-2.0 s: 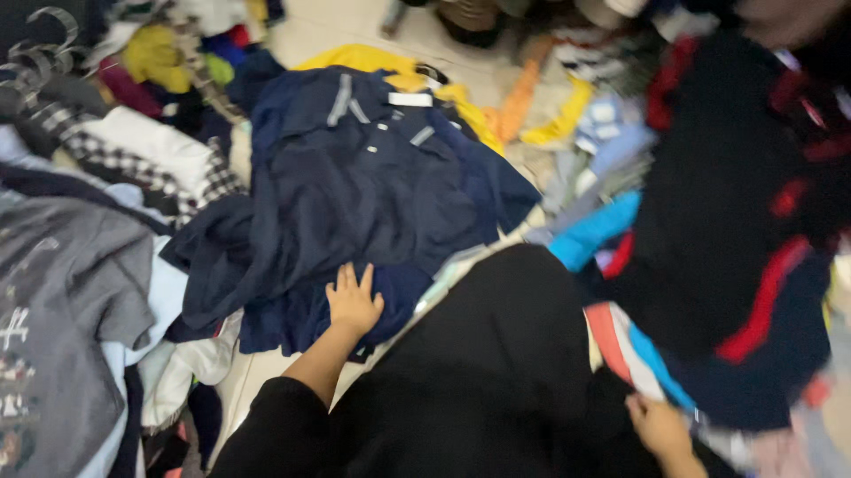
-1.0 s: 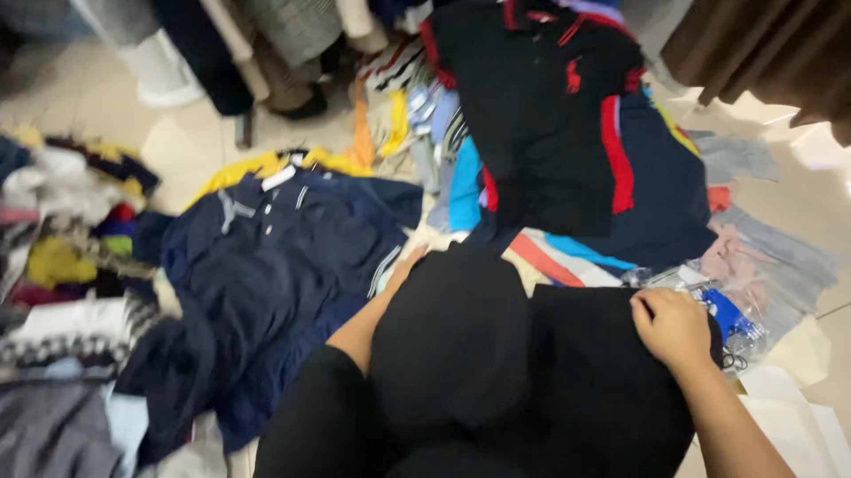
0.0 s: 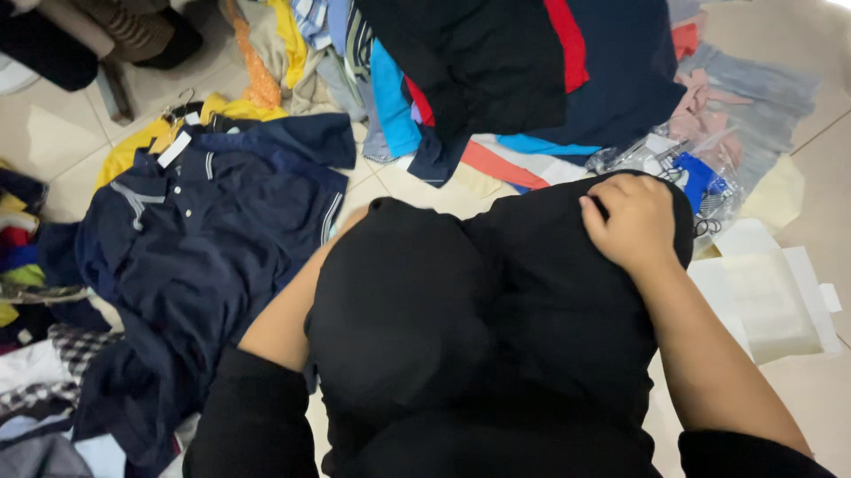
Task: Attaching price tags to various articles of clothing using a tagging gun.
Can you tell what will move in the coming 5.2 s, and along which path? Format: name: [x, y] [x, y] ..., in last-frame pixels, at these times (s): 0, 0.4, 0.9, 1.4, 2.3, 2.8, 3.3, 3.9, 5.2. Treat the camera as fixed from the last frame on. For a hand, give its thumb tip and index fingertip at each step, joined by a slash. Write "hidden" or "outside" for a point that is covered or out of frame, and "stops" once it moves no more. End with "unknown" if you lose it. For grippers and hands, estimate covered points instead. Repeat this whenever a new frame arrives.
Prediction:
black polo shirt with red trim on hanger: [472, 46] [472, 46] [472, 46] outside outside outside [397, 71] [433, 136] [450, 148]
red polo shirt on hanger: [569, 46] [569, 46] [569, 46] [569, 46] [519, 85] [525, 80] [435, 125] [367, 172] [367, 172]
lavender polo shirt on hanger: outside outside outside outside outside outside [436, 15] [465, 84] [465, 84]
left hand: [378, 213]/[378, 199] [309, 223]/[322, 207] [374, 122]/[369, 126] [436, 89]/[416, 79] [363, 37]/[337, 0] [390, 6]/[387, 8] [386, 168]/[391, 154] [400, 153]/[405, 134] [440, 152]/[438, 148]
right hand: [585, 205]/[593, 203] [589, 199]/[589, 200] [586, 173]/[590, 174] [595, 169]/[594, 169] [574, 154]/[586, 162] [578, 156]/[589, 163] [538, 140]/[566, 108] [518, 170]/[523, 153] [514, 165]/[523, 154]

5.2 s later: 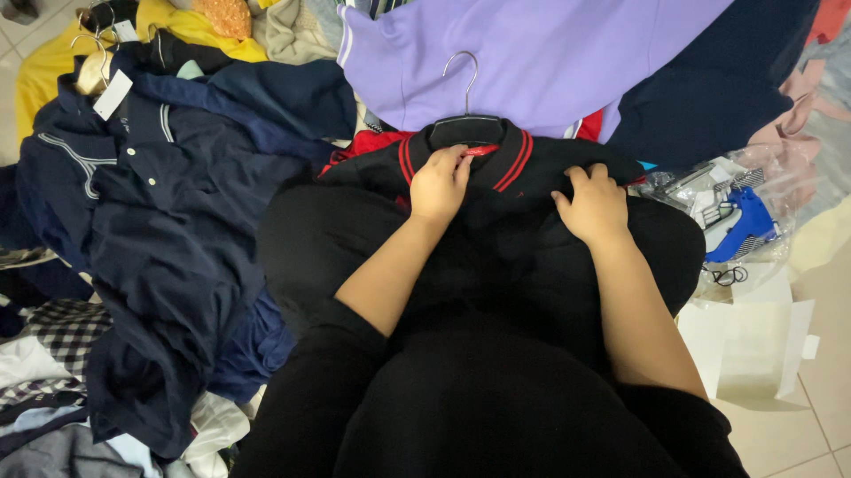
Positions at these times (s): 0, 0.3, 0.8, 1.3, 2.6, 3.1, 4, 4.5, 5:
black polo shirt with red trim on hanger: [492, 226] [495, 224] [494, 222] [497, 225] [495, 223] [498, 212] [507, 187] stops
blue tagging gun: [742, 223] [742, 223] [742, 223] [742, 223] [742, 223] [742, 223] [742, 223] [743, 199] [705, 182]
left hand: [470, 165]/[468, 159] [476, 168]/[473, 162] [469, 166]/[463, 156] [471, 173]/[474, 168] [476, 177]/[471, 160] [482, 169]/[483, 158] [467, 171]/[470, 164] [473, 174]/[461, 183] [477, 180]/[466, 185]
right hand: [558, 202]/[571, 182] [558, 201]/[571, 182] [557, 204]/[570, 186] [556, 203]/[570, 185] [556, 200]/[570, 183] [570, 200]/[583, 182] [768, 262]/[792, 269] [747, 215]/[747, 223] [784, 264]/[785, 249]

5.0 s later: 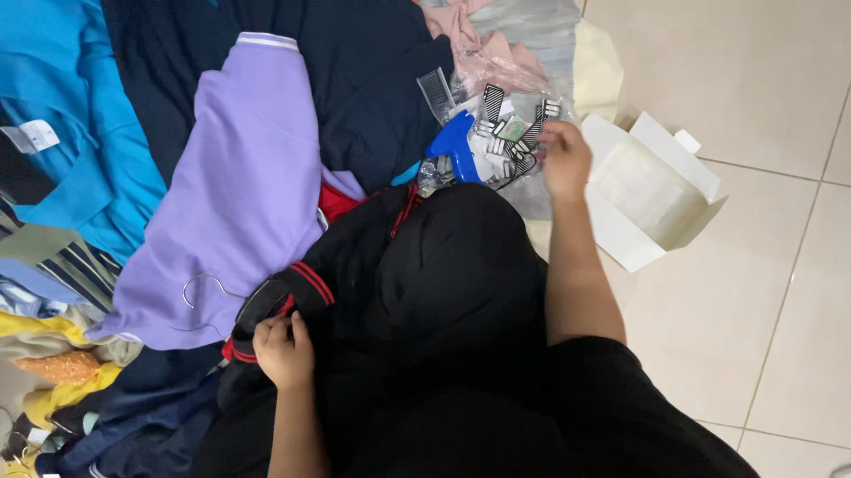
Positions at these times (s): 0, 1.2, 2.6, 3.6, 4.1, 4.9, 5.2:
black polo shirt with red trim on hanger: [332, 299] [334, 297] [320, 394] [330, 338] [326, 360] [319, 411] [321, 414]
blue tagging gun: [455, 143] [455, 143] [455, 143] [454, 134] [474, 117] [330, 344] [334, 342]
black-and-white striped price tag: hidden [520, 163] [297, 354] [292, 338] [283, 357] [287, 376] [285, 378]
left hand: [295, 321]/[293, 331] [286, 326]/[278, 326] [277, 360]/[276, 345] [287, 344]/[280, 335] [279, 358]/[259, 357] [288, 368]/[263, 359] [287, 370]/[261, 360]
right hand: [556, 145]/[543, 136] [531, 172]/[545, 164] [296, 341]/[283, 335] [448, 177]/[466, 159] [443, 139]/[461, 113] [318, 383]/[319, 375] [320, 379]/[323, 372]

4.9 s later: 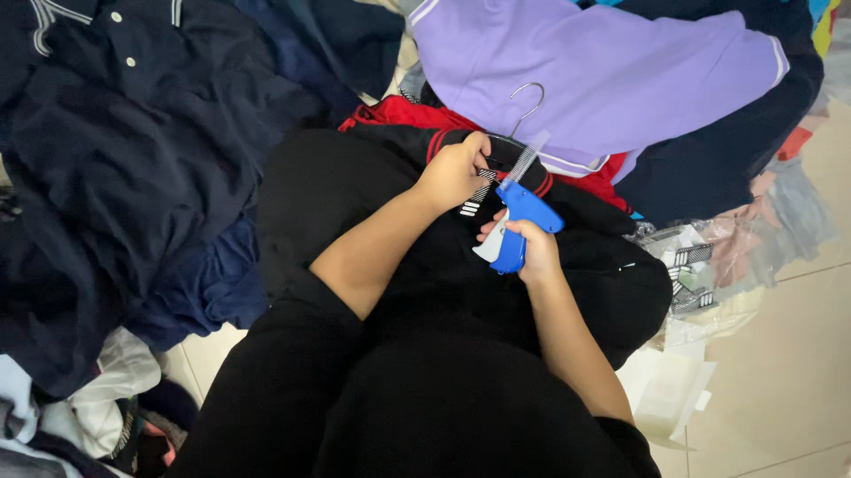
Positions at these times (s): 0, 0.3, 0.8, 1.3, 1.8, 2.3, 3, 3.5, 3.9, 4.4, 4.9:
black polo shirt with red trim on hanger: [452, 239] [450, 241] [445, 243] [444, 251] [446, 249] [444, 248] [443, 250] [449, 242] [452, 244] [515, 224] [516, 231]
blue tagging gun: [519, 220] [516, 222] [509, 221] [509, 228] [508, 224] [507, 222] [508, 211] [514, 196] [517, 222] [740, 213] [699, 229]
black-and-white striped price tag: [476, 194] [473, 193] [479, 195] [485, 197] [482, 197] [482, 196] hidden hidden hidden [488, 173] [496, 181]
left hand: [486, 192]/[487, 163] [483, 192]/[485, 163] [485, 197]/[485, 167] [482, 187]/[486, 173] [481, 185]/[480, 180] [483, 181]/[479, 180] [484, 186]/[490, 178] [488, 180]/[494, 168] [487, 171]/[482, 169] [474, 157]/[482, 134] [458, 165]/[471, 148]
right hand: [507, 233]/[497, 226] [504, 232]/[495, 227] [498, 228]/[489, 224] [503, 236]/[490, 228] [501, 231]/[490, 223] [500, 231]/[488, 222] [500, 213]/[496, 204] [502, 207]/[499, 205] [508, 226]/[497, 220] [737, 215]/[742, 213] [651, 211]/[674, 199]

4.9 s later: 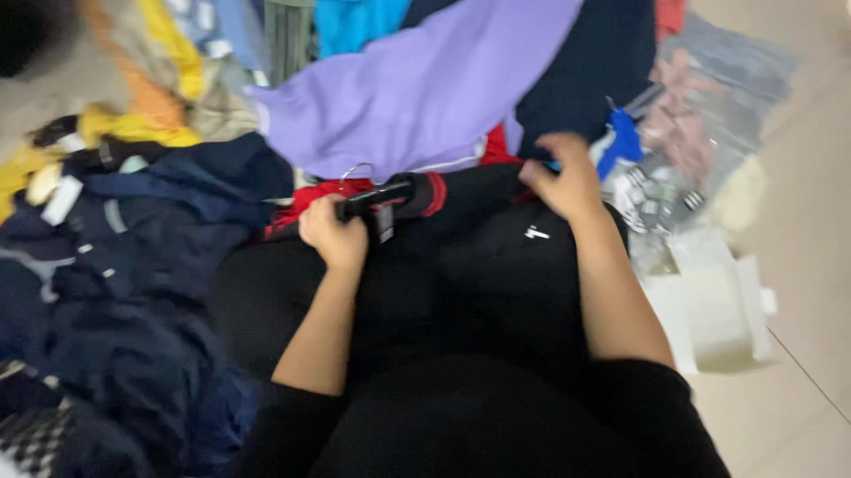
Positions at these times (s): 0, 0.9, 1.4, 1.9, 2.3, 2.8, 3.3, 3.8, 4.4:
black polo shirt with red trim on hanger: [425, 252] [344, 23] [40, 206] outside outside [93, 350] [109, 355] stops
red polo shirt on hanger: [312, 197] [312, 197] [312, 197] [312, 197] [312, 197] [312, 197] [369, 204] [386, 205] [425, 207]
lavender polo shirt on hanger: [419, 93] [419, 93] [419, 93] [419, 93] [419, 93] [419, 93] [419, 93] [419, 93] [417, 124]
black-and-white striped price tag: [384, 222] hidden hidden hidden hidden [24, 212] stops
left hand: [349, 225]/[345, 209] [309, 236]/[282, 180] [105, 315]/[87, 303] [47, 475]/[4, 460] outside [236, 334]/[196, 322] [210, 294]/[209, 286] [332, 253]/[323, 239] [389, 239]/[395, 222]

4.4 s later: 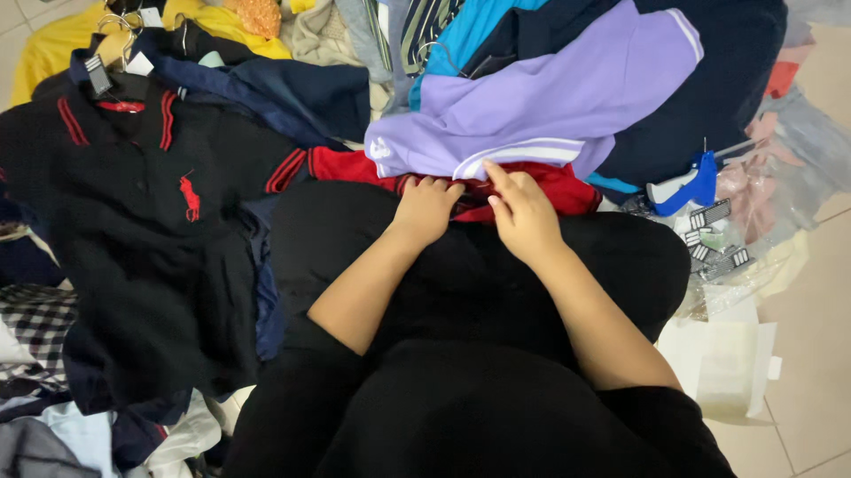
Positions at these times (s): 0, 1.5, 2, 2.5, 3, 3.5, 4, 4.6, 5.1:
red polo shirt on hanger: [485, 193] [488, 197] [454, 199] [432, 215] [135, 57] [269, 204] [293, 219] stops
lavender polo shirt on hanger: [532, 106] [540, 137] stops
left hand: [452, 212]/[461, 198] [438, 188]/[449, 172] [393, 177]/[396, 171] [326, 246]/[318, 231] outside [280, 349]/[274, 329] [363, 301]/[348, 286] [329, 255]/[334, 263] [324, 256]/[328, 263]
right hand: [494, 205]/[490, 173] [567, 143]/[567, 136] [480, 215]/[481, 204] [513, 226]/[526, 198] [619, 133]/[633, 95] [417, 272]/[410, 255] [396, 291]/[386, 272] [363, 307]/[360, 298] [338, 286]/[330, 275]

